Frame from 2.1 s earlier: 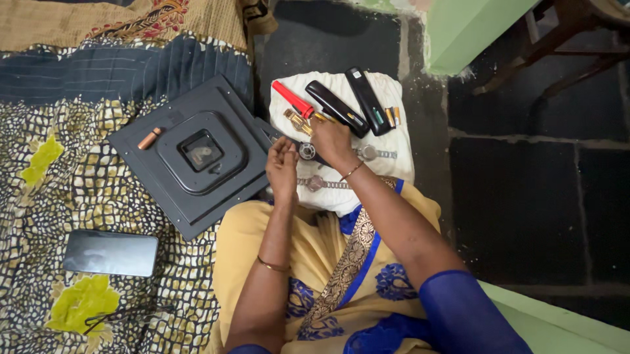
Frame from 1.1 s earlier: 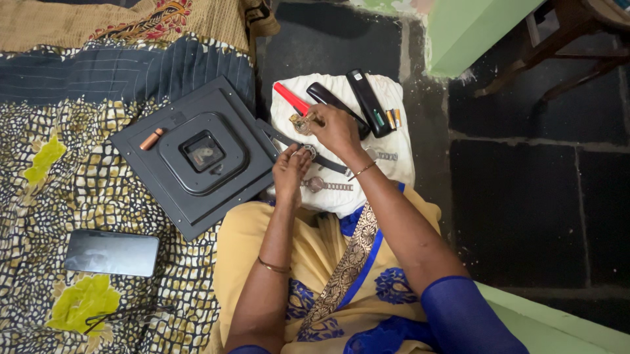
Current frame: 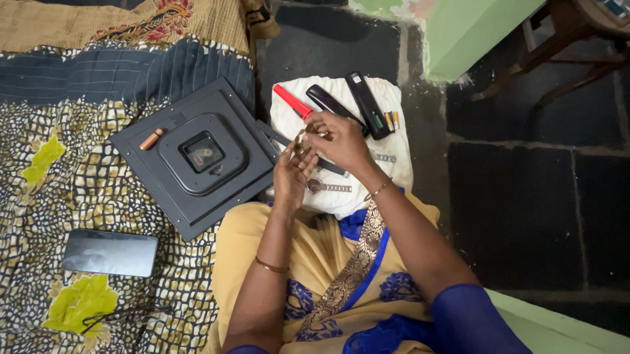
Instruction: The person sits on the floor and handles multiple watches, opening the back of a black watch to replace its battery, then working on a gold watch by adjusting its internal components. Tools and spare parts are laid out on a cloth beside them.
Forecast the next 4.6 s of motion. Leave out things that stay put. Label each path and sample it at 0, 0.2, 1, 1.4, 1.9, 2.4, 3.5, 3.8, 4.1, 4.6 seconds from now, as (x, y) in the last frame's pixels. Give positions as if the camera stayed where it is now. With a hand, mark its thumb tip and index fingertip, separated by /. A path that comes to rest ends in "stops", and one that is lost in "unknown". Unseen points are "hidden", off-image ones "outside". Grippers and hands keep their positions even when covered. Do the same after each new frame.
gold wristwatch: (301, 143) (297, 149) (293, 153) (295, 151) (304, 155) (314, 151) (304, 149) (294, 149) (297, 148) (301, 150)
left hand: (286, 150)/(299, 142) (277, 150)/(288, 138) (290, 146)/(282, 130) (292, 147)/(290, 129) (303, 150)/(302, 131) (305, 149)/(320, 152) (307, 148)/(300, 148) (295, 149)/(290, 151) stops
right hand: (306, 138)/(307, 124) (307, 151)/(309, 137) (308, 182)/(311, 173) (313, 162)/(311, 159) (310, 146)/(310, 137) (322, 131)/(323, 124) (309, 140)/(308, 138) (310, 142)/(309, 142) (319, 165)/(323, 162) (317, 162)/(317, 157)

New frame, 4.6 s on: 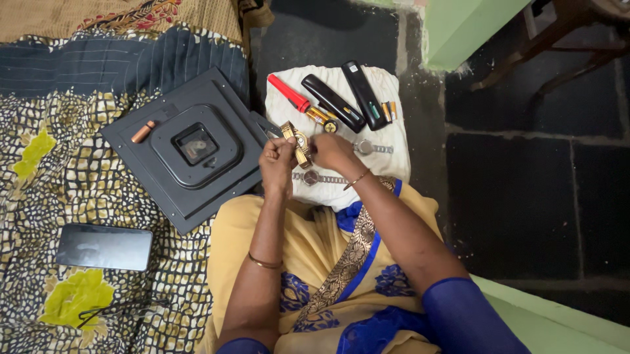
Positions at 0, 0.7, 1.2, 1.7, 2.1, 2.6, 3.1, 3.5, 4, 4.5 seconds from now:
gold wristwatch: (297, 143) (299, 145) (298, 143) (300, 143) (300, 143) (298, 144) (295, 144) (289, 147) (276, 148) (278, 150)
left hand: (291, 140)/(290, 142) (294, 141)/(296, 132) (300, 149)/(295, 129) (303, 148)/(299, 128) (302, 148)/(298, 129) (300, 148)/(296, 130) (298, 147)/(295, 132) (295, 149)/(291, 138) (278, 150)/(271, 140) (275, 145)/(272, 137)
right hand: (314, 155)/(314, 149) (333, 115)/(324, 113) (315, 127)/(315, 122) (313, 137)/(311, 134) (314, 139)/(308, 135) (309, 141)/(306, 136) (306, 143)/(305, 139) (303, 147)/(301, 144) (353, 94)/(350, 89) (364, 85)/(361, 80)

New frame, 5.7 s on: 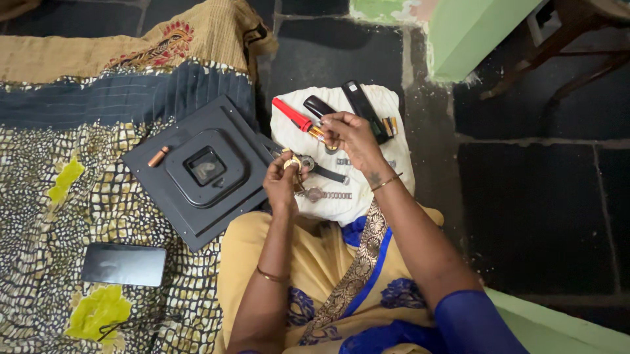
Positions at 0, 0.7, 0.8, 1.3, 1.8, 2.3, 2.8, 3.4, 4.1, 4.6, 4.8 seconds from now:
small thin metal pin tool: (317, 125) (315, 136) (305, 145) hidden hidden hidden hidden hidden hidden hidden hidden
right hand: (328, 121)/(324, 120) (317, 139)/(315, 136) (310, 144)/(307, 141) (307, 155)/(304, 152) (305, 155)/(302, 152) (305, 157)/(301, 154) (305, 158)/(302, 155) (306, 156)/(302, 154) (307, 162)/(302, 159) (303, 165)/(298, 161) (300, 166)/(297, 164)

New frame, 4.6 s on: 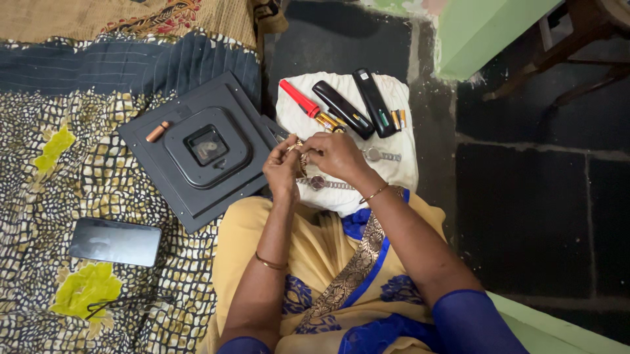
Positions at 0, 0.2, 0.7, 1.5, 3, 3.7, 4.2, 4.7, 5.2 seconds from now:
gold wristwatch: (298, 151) (297, 153) (294, 151) (295, 154) (293, 153) (291, 152) (291, 145) (297, 127) (296, 122)
left hand: (296, 149)/(293, 139) (292, 149)/(289, 139) (288, 148)/(285, 139) (286, 146)/(285, 139) (286, 145)/(284, 137) (285, 146)/(283, 137) (287, 134)/(285, 126) (292, 118)/(291, 107) (292, 119)/(288, 107)
right hand: (307, 153)/(303, 149) (304, 154)/(302, 152) (302, 154)/(298, 153) (302, 155)/(294, 148) (302, 154)/(293, 148) (300, 155)/(294, 152) (304, 148)/(298, 143) (316, 133)/(309, 128) (320, 123)/(316, 115)

